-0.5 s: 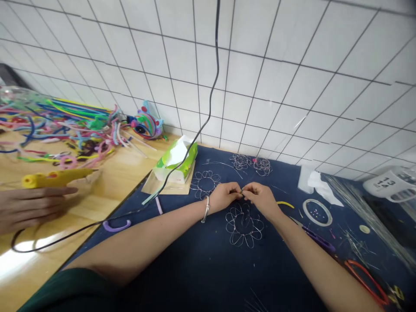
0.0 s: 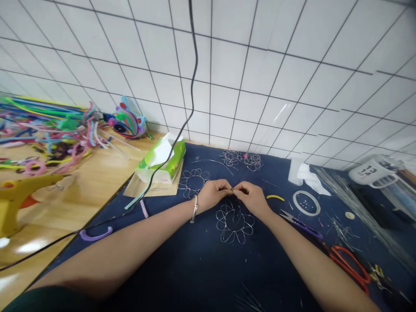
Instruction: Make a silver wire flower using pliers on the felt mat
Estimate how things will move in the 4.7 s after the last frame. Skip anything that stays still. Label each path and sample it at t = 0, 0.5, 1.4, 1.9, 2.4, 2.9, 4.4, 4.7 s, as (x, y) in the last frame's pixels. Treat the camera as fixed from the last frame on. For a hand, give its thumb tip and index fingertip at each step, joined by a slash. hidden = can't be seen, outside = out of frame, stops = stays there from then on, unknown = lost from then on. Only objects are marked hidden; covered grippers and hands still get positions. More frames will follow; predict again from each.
thin straight silver wire strands: (259, 146) (257, 144) (272, 149) (265, 139) (255, 122) (238, 143) stops
left hand: (231, 191)/(231, 193) (230, 191)/(231, 193) (232, 193)/(232, 194) (231, 193)/(230, 194) (227, 194)/(225, 195) (211, 215)/(212, 215) (160, 183)/(161, 185) (162, 187)/(161, 186)
right hand: (237, 191)/(235, 192) (235, 193)/(234, 194) (235, 191)/(235, 191) (233, 188)/(231, 185) (227, 186)/(226, 190) (209, 207)/(211, 211) (216, 200)/(217, 204) (217, 199)/(218, 203)

